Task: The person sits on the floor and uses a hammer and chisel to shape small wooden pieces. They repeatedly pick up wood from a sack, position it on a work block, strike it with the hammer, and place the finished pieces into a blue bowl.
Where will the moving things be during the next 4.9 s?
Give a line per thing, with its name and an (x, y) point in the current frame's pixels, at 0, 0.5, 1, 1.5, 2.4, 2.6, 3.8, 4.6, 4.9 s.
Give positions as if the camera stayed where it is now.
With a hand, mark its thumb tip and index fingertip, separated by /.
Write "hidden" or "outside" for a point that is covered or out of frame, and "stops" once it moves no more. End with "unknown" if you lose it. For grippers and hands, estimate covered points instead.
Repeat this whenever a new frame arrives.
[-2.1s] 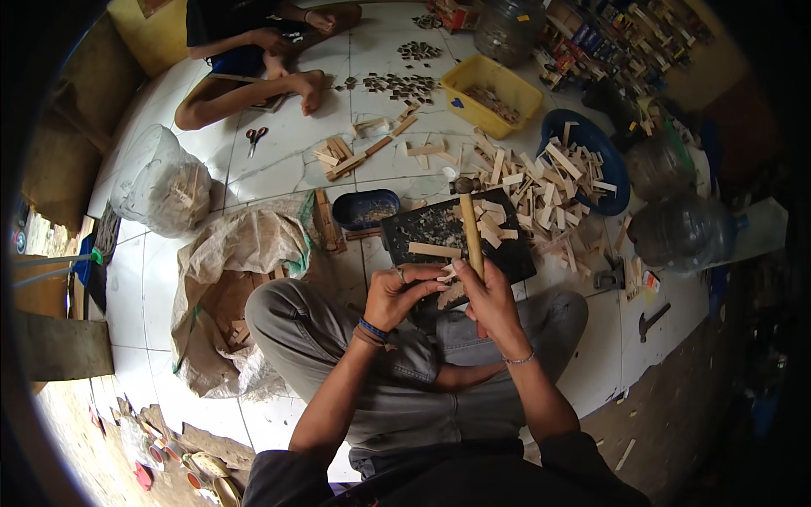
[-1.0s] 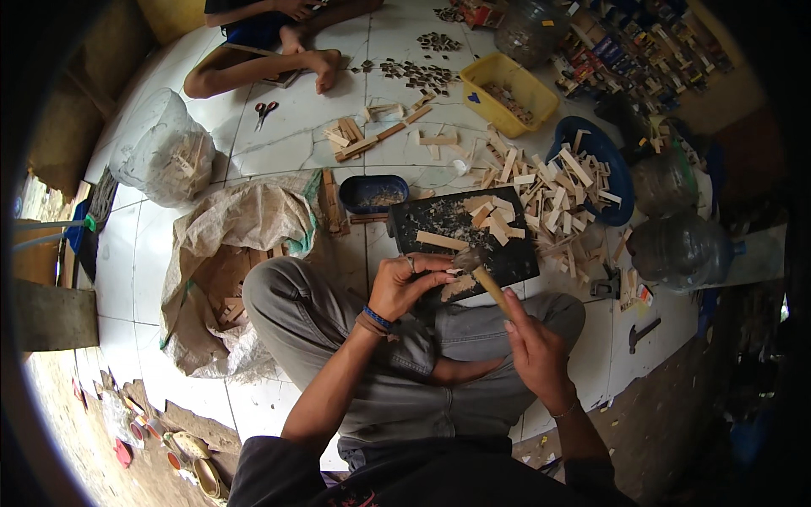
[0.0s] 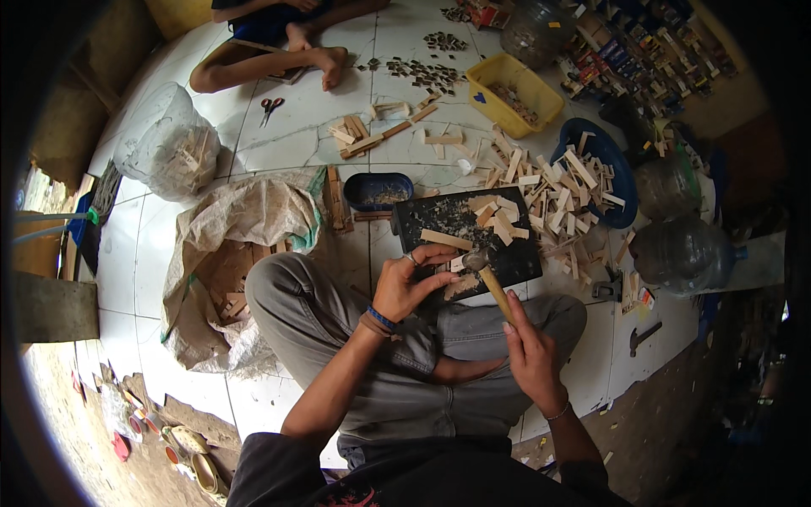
wooden-handled hammer: (498, 293) (494, 295) (513, 301) (495, 245) (490, 238) (488, 238) (511, 287) (492, 290) (489, 286)
left hand: (455, 279)/(450, 252) (454, 279)/(448, 260) (452, 278)/(446, 261) (450, 284)/(447, 265) (449, 274)/(452, 259) (449, 274)/(451, 259) (459, 274)/(461, 262) stops
right hand: (507, 329)/(511, 291) (504, 330)/(507, 295) (514, 332)/(522, 298) (476, 264)/(473, 279) (470, 258)/(466, 271) (468, 259)/(464, 270) (518, 327)/(518, 290) (512, 326)/(507, 290) (507, 325)/(503, 288)

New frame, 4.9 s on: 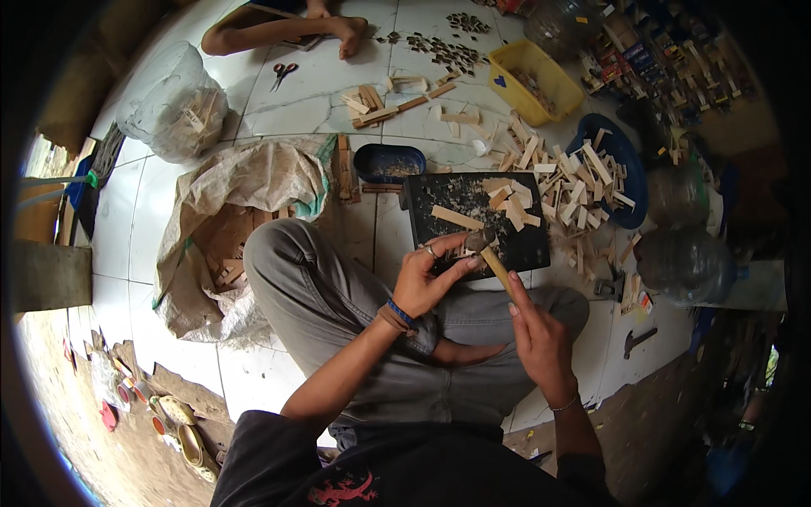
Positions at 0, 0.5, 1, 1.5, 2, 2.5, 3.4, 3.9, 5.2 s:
wooden-handled hammer: (498, 270) (512, 273) (536, 281) (503, 276) (500, 274) (522, 260) (546, 285) stops
joined wooden strip assembly: (466, 250) (473, 246) (479, 246) (469, 253) (461, 250) (426, 228) (584, 201) hidden hidden
long pale wooden strip: (457, 218) (457, 218) (457, 218) (457, 218) (457, 218) (457, 218) (457, 218) (457, 218) (443, 232)
left hand: (469, 261)/(468, 241) (465, 260)/(468, 240) (466, 260)/(467, 240) (465, 259)/(466, 240) (463, 260)/(463, 239) (427, 235)/(415, 212) (403, 267)/(402, 245) (324, 257)/(321, 239) (448, 213)/(453, 204)
right hand: (513, 312)/(513, 274) (521, 321)/(528, 284) (531, 315)/(547, 280) (527, 316)/(536, 280) (518, 313)/(520, 276) (511, 290)/(520, 263) (590, 198)/(594, 190) (499, 238)/(507, 222) (507, 232)/(507, 226)

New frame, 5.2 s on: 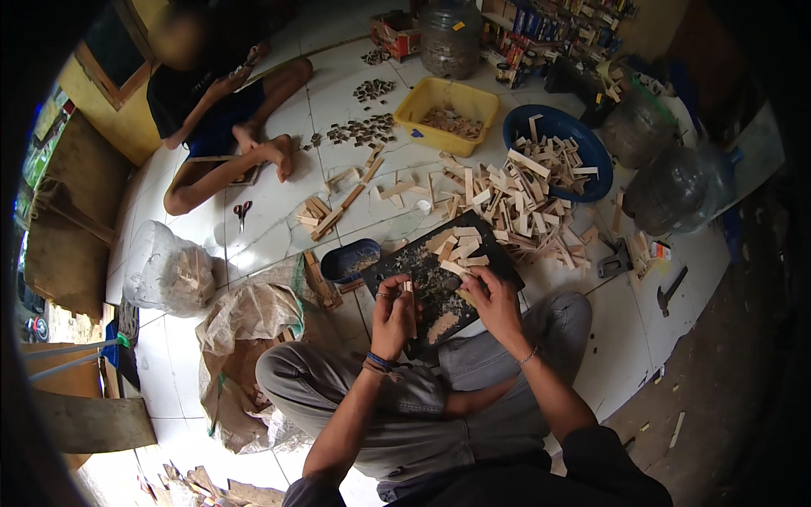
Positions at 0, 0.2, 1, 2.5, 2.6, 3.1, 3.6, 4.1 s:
long pale wooden strip: (409, 305) (408, 303) (417, 304) (416, 322) (417, 321) (426, 291) (419, 288) (408, 292)
short pale wooden slat: (454, 269) (434, 303) (437, 287) (432, 311) (433, 308) (466, 232) (462, 225) (462, 225)
short pale wooden slat: hidden hidden hidden hidden hidden hidden (480, 237) (421, 289)
left hand: (405, 287)/(409, 276) (408, 289)/(427, 294) (419, 295)/(428, 292) (430, 306)/(437, 300) (430, 304)/(436, 299) (427, 301)/(421, 281) (417, 291)/(412, 272) (411, 293)/(411, 278)
right hand: (467, 278)/(467, 271) (451, 303)/(447, 295) (444, 299)/(448, 289) (438, 329)/(431, 287) (439, 328)/(433, 286) (478, 253)/(478, 235) (492, 241)/(487, 226) (434, 295)/(431, 285)

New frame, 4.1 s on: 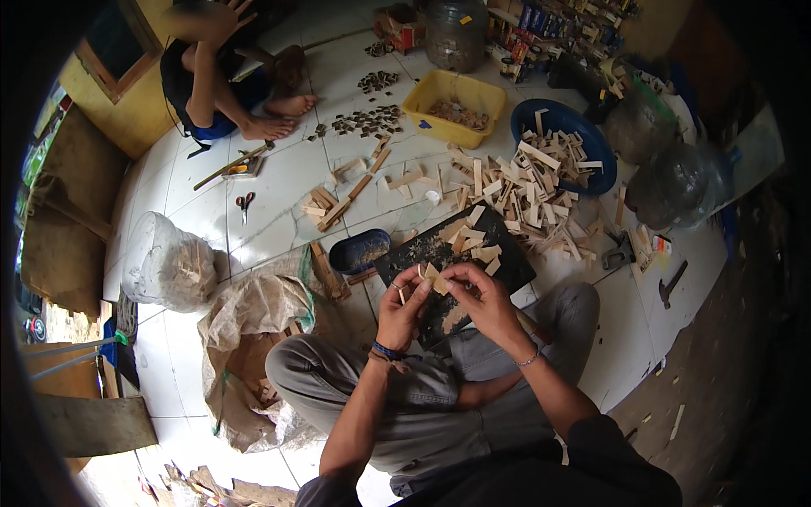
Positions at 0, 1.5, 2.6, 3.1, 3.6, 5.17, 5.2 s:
long pale wooden strip: (422, 281) (425, 312) (439, 286) (430, 279) (438, 283) (414, 320) (414, 320)
short pale wooden slat: (436, 279) (451, 304) (450, 290) (473, 249) (481, 232) (435, 287) (436, 287)
left hand: (425, 283)/(424, 267) (446, 300)/(450, 295) (442, 294)/(444, 282) (431, 281)/(430, 274) (439, 285)/(434, 270) (429, 283)/(438, 285) (429, 283)/(438, 285)
right hand: (449, 284)/(445, 275) (456, 322)/(443, 277) (454, 302)/(457, 287) (473, 264)/(480, 248) (482, 242)/(487, 229) (443, 302)/(432, 265) (443, 308)/(431, 267)

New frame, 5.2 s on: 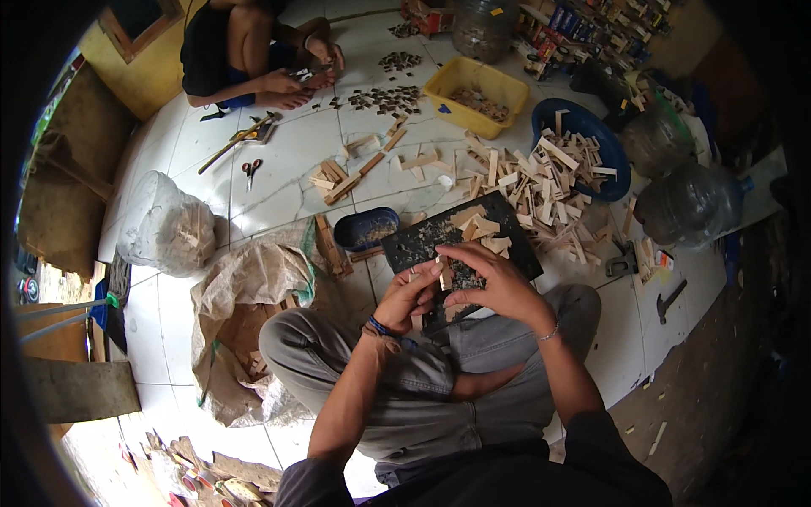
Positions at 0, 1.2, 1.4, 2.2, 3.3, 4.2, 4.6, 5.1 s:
long pale wooden strip: (417, 304) (431, 291) (432, 289) (432, 290) (426, 295) (431, 295) (431, 295) (443, 278)
short pale wooden slat: (445, 273) (463, 273) (490, 237) (494, 227) stops
short pale wooden slat: (499, 245) (499, 245) (502, 245) (511, 247) (457, 273) (458, 288) (458, 292) (458, 282)
left hand: (436, 268)/(445, 271) (454, 278)/(457, 271) (455, 277)/(458, 269) (456, 281)/(459, 275) (444, 277)/(450, 269) (451, 279)/(459, 289) (455, 288)/(459, 289) (450, 283)/(456, 274)
right hand: (450, 294)/(441, 251) (460, 293)/(466, 256) (482, 254)/(494, 221) (498, 256)/(511, 233) (451, 286)/(448, 257) (458, 309)/(452, 267) (457, 315)/(452, 266) (455, 298)/(465, 282)

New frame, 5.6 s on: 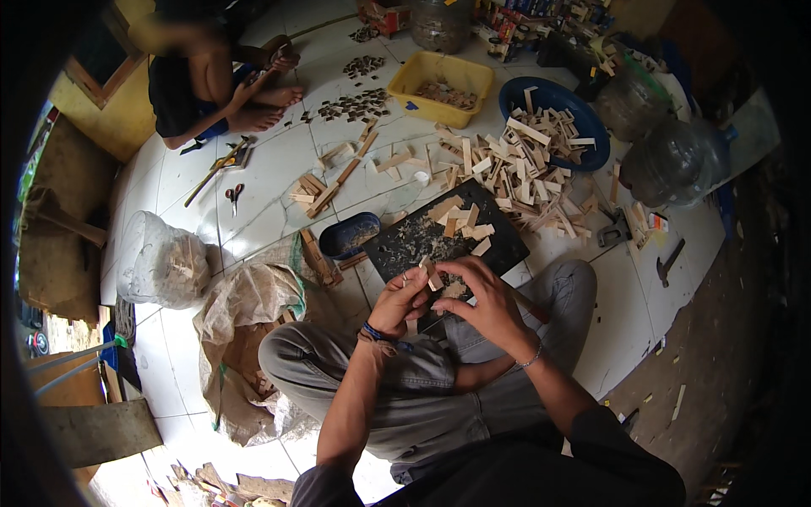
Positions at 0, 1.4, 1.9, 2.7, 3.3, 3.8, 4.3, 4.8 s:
long pale wooden strip: (427, 275) (406, 294) (420, 280) (412, 278) (410, 276) (416, 287) (425, 291) (418, 281)
short pale wooden slat: (435, 279) (464, 264) (445, 269) (464, 277) (466, 281) (462, 282) (461, 283) (456, 289)
left hand: (423, 271)/(435, 272) (400, 257)/(386, 233) (427, 274)/(418, 266) (408, 268)/(393, 243) (403, 267)/(392, 246) (417, 292)/(419, 280) (422, 295)/(423, 284) (417, 288)/(405, 266)
right hand: (439, 304)/(442, 265) (466, 273)/(460, 257) (449, 276)/(447, 263) (462, 286)/(464, 271) (465, 291)/(466, 276) (463, 285)/(461, 276) (461, 285)/(460, 277) (460, 290)/(458, 282)

